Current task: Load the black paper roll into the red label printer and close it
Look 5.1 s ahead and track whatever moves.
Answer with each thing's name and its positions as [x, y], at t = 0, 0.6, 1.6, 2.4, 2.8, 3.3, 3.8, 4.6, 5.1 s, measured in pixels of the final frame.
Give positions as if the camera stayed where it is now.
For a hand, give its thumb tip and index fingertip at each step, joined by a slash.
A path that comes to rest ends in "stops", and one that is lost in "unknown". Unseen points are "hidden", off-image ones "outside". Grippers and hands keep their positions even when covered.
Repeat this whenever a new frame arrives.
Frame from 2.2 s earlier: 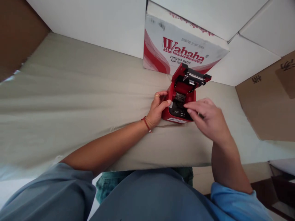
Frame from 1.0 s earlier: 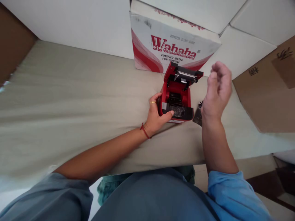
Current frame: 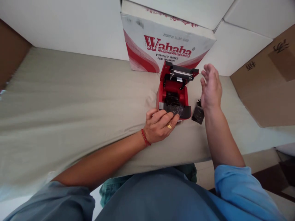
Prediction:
black paper roll: [172, 99] hidden hidden hidden [201, 95] [190, 96] stops
black paper roll: [200, 106] [200, 106] [200, 106] [200, 106] [202, 104] [203, 103] [244, 96] [172, 92] [172, 93]
left hand: [173, 122]/[180, 118] [172, 122]/[180, 120] [160, 103]/[153, 88] [161, 104]/[156, 92] stops
right hand: [213, 72]/[202, 65] [189, 101]/[177, 99] [182, 125]/[175, 121] [174, 95]/[170, 95] [201, 98]/[197, 98] [201, 103]/[198, 98] [234, 102]/[226, 93] [171, 95]/[166, 91] [177, 122]/[167, 114]

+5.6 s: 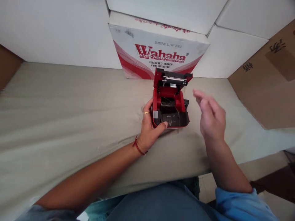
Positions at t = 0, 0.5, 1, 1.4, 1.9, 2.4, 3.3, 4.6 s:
black paper roll: [186, 103] [186, 103] [186, 103] [186, 103] [186, 103] [186, 103] [190, 103] [171, 103]
black paper roll: [168, 104] [168, 104] [168, 105] [168, 106] [167, 103] [211, 106] hidden [196, 117]
left hand: [168, 122]/[155, 100] [168, 123]/[154, 100] [156, 111]/[151, 101] [156, 112]/[149, 99] [156, 112]/[151, 100] [157, 112]/[152, 100] [157, 112]/[153, 100] [158, 112]/[155, 101]
right hand: [199, 101]/[190, 92] [199, 105]/[183, 91] [184, 116]/[178, 104] [177, 127]/[170, 125] [170, 105]/[166, 103] [212, 108]/[209, 105] [189, 109]/[181, 101] [173, 106]/[170, 105]

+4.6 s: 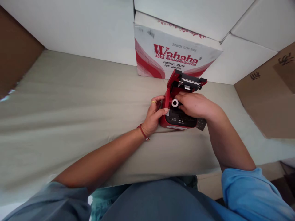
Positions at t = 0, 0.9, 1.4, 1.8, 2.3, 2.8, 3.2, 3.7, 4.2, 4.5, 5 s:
left hand: [168, 109]/[164, 99] [168, 109]/[164, 99] [179, 120]/[167, 98] [177, 120]/[166, 98] [176, 123]/[186, 122] [182, 128]/[193, 127] [181, 129]/[193, 128] [178, 131]/[190, 128] [169, 113]/[162, 102] [166, 113]/[160, 100] [166, 110]/[158, 100]
right hand: [181, 105]/[178, 104] [183, 111]/[176, 109] [186, 132]/[179, 123] [217, 82]/[204, 73] [204, 97]/[193, 93] [208, 103]/[192, 97] [195, 117]/[183, 112] [204, 113]/[197, 106] [202, 123]/[194, 104] [191, 132]/[181, 125] [187, 134]/[181, 128]

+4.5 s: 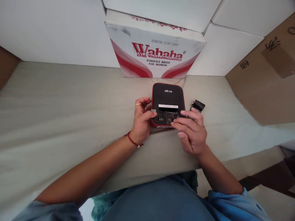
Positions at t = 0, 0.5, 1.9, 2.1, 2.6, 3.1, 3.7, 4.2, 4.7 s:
black paper roll: hidden [166, 103] [186, 103] stops
black paper roll: [198, 105] [198, 105] [200, 106] [204, 107] [172, 98] [167, 98] [166, 103] [167, 102] hidden
left hand: [155, 113]/[147, 100] [154, 110]/[147, 101] [154, 109]/[150, 100] [154, 109]/[150, 101] [155, 109]/[151, 101] [155, 109]/[151, 101] [165, 117]/[153, 100] [167, 119]/[153, 100] [167, 120]/[153, 101]
right hand: [179, 130]/[169, 124] [177, 132]/[170, 126] [198, 106]/[195, 100] [204, 108]/[200, 104] [176, 100]/[169, 96] [170, 101]/[163, 95] [175, 126]/[168, 121] [209, 67]/[194, 59] [179, 114]/[172, 101]

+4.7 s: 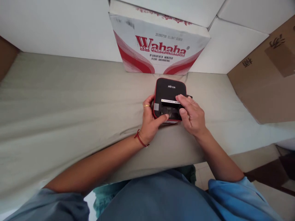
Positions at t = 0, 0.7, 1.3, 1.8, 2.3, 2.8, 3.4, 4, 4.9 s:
black paper roll: [190, 98] [190, 98] [190, 98] [190, 98] [190, 98] [232, 98] [167, 94] [168, 100] [168, 101]
black paper roll: hidden hidden [167, 100] [184, 92] [198, 103] [196, 107] stops
left hand: [169, 116]/[155, 97] [155, 107]/[147, 93] [157, 105]/[151, 95] [157, 105]/[152, 96] [157, 105]/[152, 95] [157, 105]/[153, 96] [157, 105]/[153, 96] [157, 104]/[153, 96] [169, 117]/[156, 96]
right hand: [180, 111]/[174, 98] [178, 123]/[170, 119] [176, 99]/[169, 99] [186, 97]/[182, 88] [194, 99]/[189, 92] [223, 105]/[216, 93] [168, 96]/[164, 93] [175, 125]/[168, 116] [182, 77]/[179, 64]

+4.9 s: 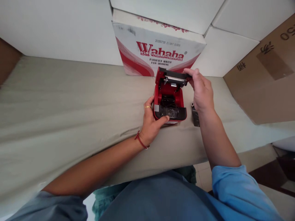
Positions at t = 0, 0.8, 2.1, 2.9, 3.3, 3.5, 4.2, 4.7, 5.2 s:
black paper roll: [168, 101] hidden [167, 99] [186, 99] stops
black paper roll: [195, 108] [195, 108] [195, 108] [195, 108] [197, 106] [204, 103] [154, 97] [147, 102] [162, 101]
left hand: [169, 117]/[156, 96] [169, 117]/[155, 96] [156, 105]/[151, 96] [156, 104]/[151, 96] [156, 104]/[152, 96] [156, 104]/[152, 96] [157, 104]/[154, 97] [157, 104]/[154, 97] [166, 114]/[156, 96]
right hand: [181, 78]/[179, 66] [176, 116]/[172, 105] [172, 100]/[168, 98] [193, 99]/[189, 90] [200, 107]/[196, 103] [206, 105]/[200, 99] [173, 95]/[171, 96] [170, 102]/[164, 99] [172, 126]/[166, 114]

